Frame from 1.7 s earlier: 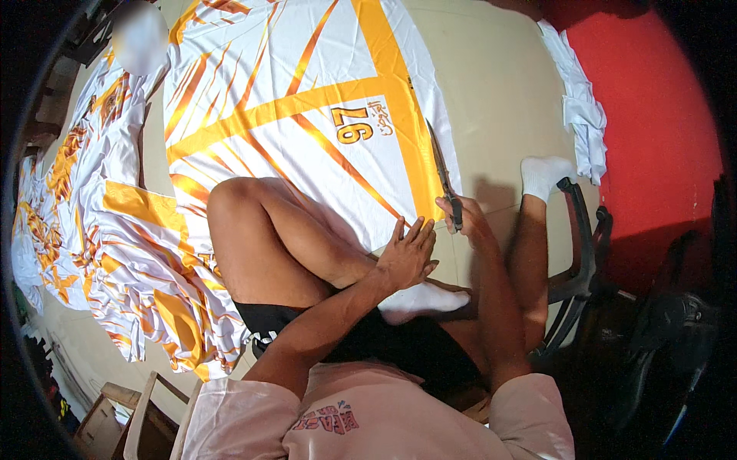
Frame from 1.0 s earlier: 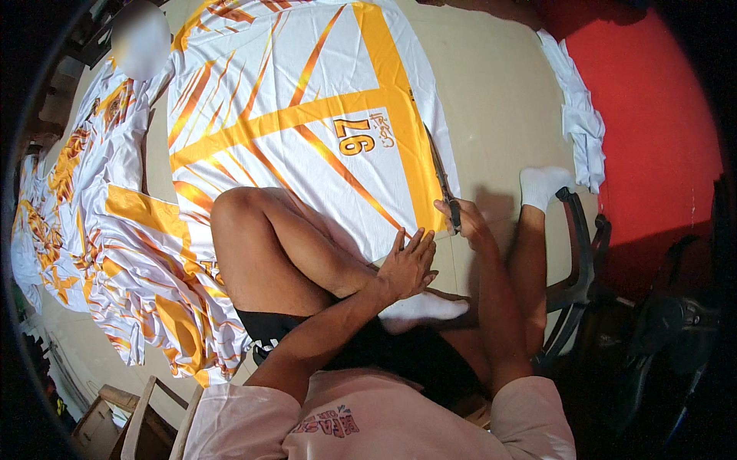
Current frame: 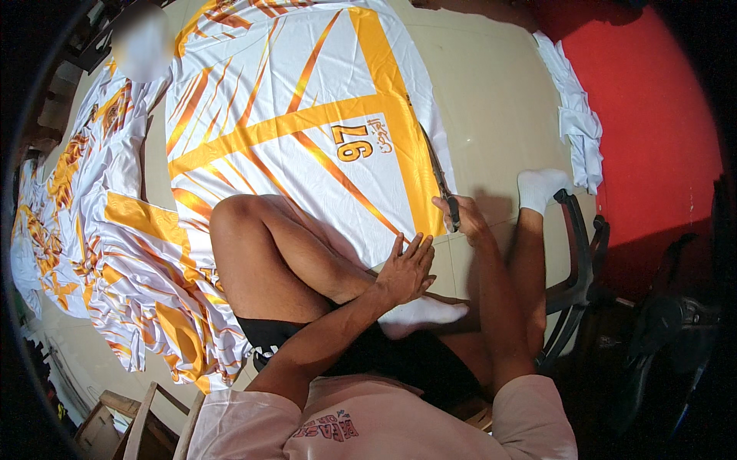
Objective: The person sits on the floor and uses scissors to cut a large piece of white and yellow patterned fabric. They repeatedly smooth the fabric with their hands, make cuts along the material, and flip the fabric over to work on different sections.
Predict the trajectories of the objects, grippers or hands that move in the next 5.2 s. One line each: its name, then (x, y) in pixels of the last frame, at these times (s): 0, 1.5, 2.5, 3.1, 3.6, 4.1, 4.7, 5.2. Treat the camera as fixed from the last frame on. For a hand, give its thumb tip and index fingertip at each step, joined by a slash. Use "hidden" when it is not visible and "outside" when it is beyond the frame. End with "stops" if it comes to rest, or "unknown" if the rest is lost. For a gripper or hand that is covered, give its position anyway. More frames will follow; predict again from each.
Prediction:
large black scissors: (444, 189) (440, 174) (440, 170) (435, 161) (436, 158) (439, 154) (438, 153) (435, 146)
left hand: (432, 278)/(431, 247) (438, 272)/(439, 239) (449, 261)/(452, 227) (450, 262)/(452, 228) unknown
right hand: (433, 199)/(444, 212) (429, 185)/(440, 199) (428, 180)/(438, 194) (425, 169)/(436, 186) (426, 165)/(437, 181) (430, 160)/(440, 177) (427, 161)/(439, 177) (425, 153)/(433, 169)

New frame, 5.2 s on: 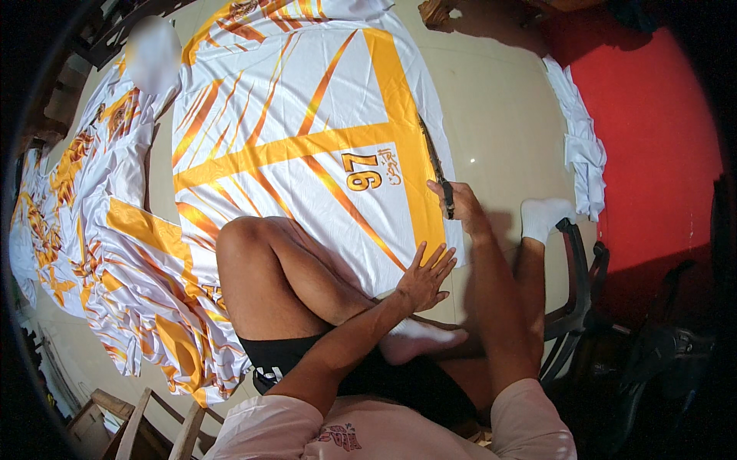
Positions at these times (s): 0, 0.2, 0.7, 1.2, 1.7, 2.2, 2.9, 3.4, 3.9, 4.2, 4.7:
large black scissors: (441, 176) (441, 175) (437, 165) (432, 153) (431, 156) (433, 146) (430, 133) (428, 132) (426, 120) (427, 120) (423, 107)
right hand: (432, 183)/(438, 199) (432, 182)/(437, 197) (426, 171)/(433, 186) (423, 158)/(438, 176) (422, 163)/(436, 182) (421, 150)/(438, 166) (419, 136)/(436, 156) (415, 135)/(433, 152) (417, 120)/(430, 142) (415, 121)/(432, 140) (413, 108)/(428, 131)

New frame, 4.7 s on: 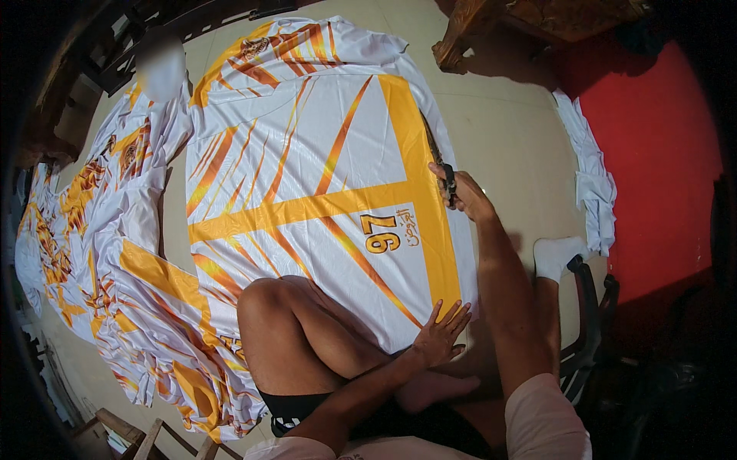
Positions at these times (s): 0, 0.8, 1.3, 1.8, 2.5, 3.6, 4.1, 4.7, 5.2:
large black scissors: (441, 162) (435, 150) (434, 143) (432, 145) (434, 139) (429, 143) (429, 138) (428, 137) (423, 125)
right hand: (431, 165)/(445, 186) (424, 153)/(442, 171) (427, 141)/(439, 166) (420, 145)/(439, 162) (420, 139)/(435, 158) (416, 145)/(432, 164) (416, 140)/(433, 158) (417, 138)/(431, 155) (414, 127)/(429, 146)

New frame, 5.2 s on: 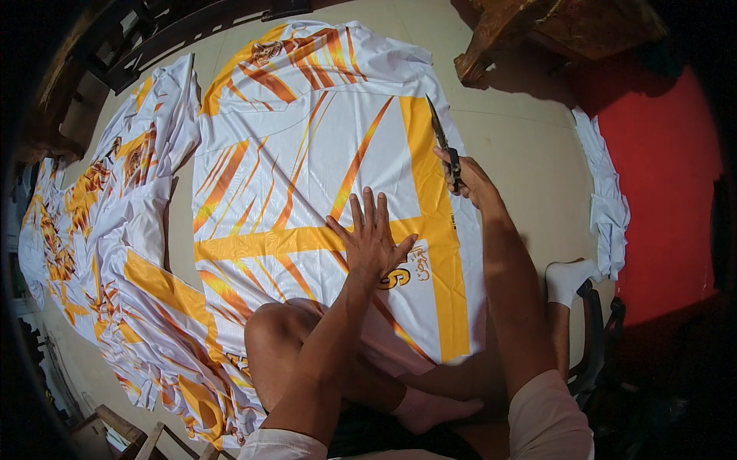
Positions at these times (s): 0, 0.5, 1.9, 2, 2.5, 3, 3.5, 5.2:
large black scissors: (446, 147) (446, 143) (441, 135) (439, 132) (446, 140) (499, 274) (557, 279) (545, 242)
white and yellow fabric printed with 97: hidden hidden hidden (339, 238) (342, 238) (336, 234) (323, 221) (300, 221)
right hand: (436, 149)/(451, 170) (437, 142)/(450, 166) (429, 136)/(442, 153) (429, 134)/(442, 152) (438, 146)/(451, 166) (480, 292)/(498, 287) (530, 290)/(540, 286) (419, 266)/(426, 266)

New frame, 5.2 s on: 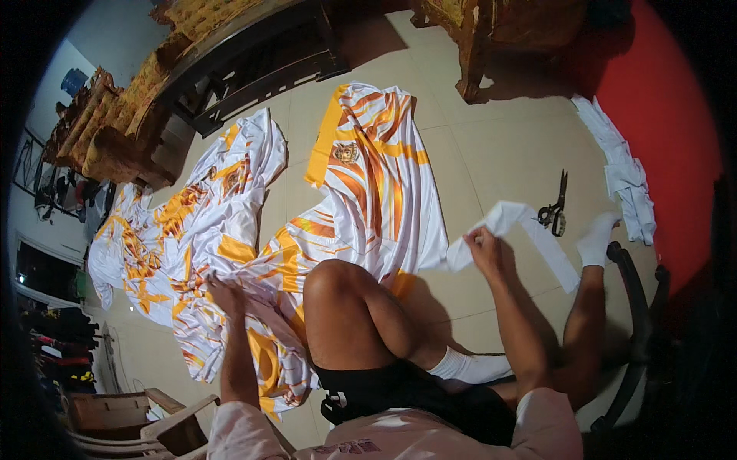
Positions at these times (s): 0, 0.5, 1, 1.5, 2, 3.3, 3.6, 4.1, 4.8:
white and yellow fabric printed with 97: (368, 201) (407, 193) (437, 223) (415, 206) (405, 195) (414, 171) (413, 178) (412, 199) (412, 199)
left hand: (230, 279)/(211, 273) (330, 255)/(315, 230) (324, 261)/(306, 259) (296, 209)/(291, 213) (270, 186)/(267, 177) (299, 246)/(300, 251) (299, 277)/(300, 281) (292, 305)/(289, 304) (289, 294)/(279, 289)
right hand: (463, 236)/(469, 237) (535, 201)/(541, 197) (502, 160)/(509, 138) (506, 163)/(514, 145) (531, 152)/(527, 141) (553, 211)/(547, 195) (559, 224)/(553, 212) (570, 225)/(572, 221) (580, 231)/(586, 224)

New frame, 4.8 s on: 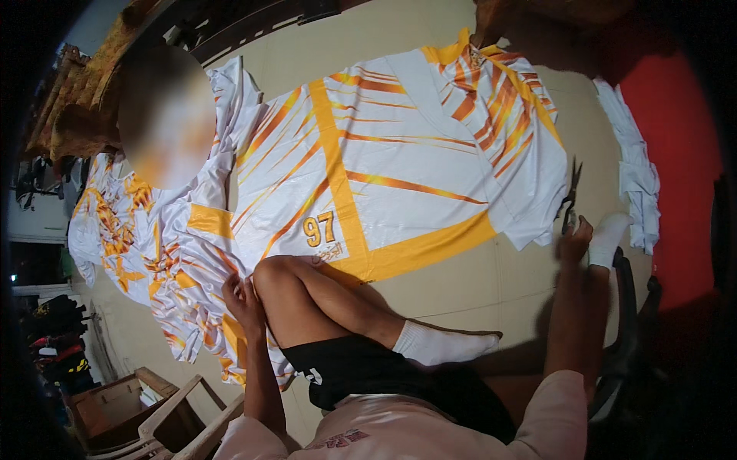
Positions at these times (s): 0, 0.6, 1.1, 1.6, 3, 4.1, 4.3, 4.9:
large black scissors: (571, 198) (576, 203) (581, 203) (574, 200) (553, 226) (530, 321) (524, 312) (523, 306)
white and yellow fabric printed with 97: (386, 170) (386, 170) (386, 170) (403, 156) (398, 169) (420, 177) stops
left hand: (249, 280)/(238, 274) (480, 275)/(485, 240) (527, 289)/(531, 258) (508, 255)/(512, 229) (259, 228)/(265, 226) (460, 247)/(433, 209) (464, 254)/(437, 213) (468, 256)/(439, 212)
right hand: (571, 221)/(579, 215) (565, 219)/(573, 222) (560, 217)/(574, 222) (557, 222)/(571, 217) (533, 241)/(546, 238) (520, 343)/(527, 337) (516, 334)/(524, 327) (517, 324)/(524, 323)

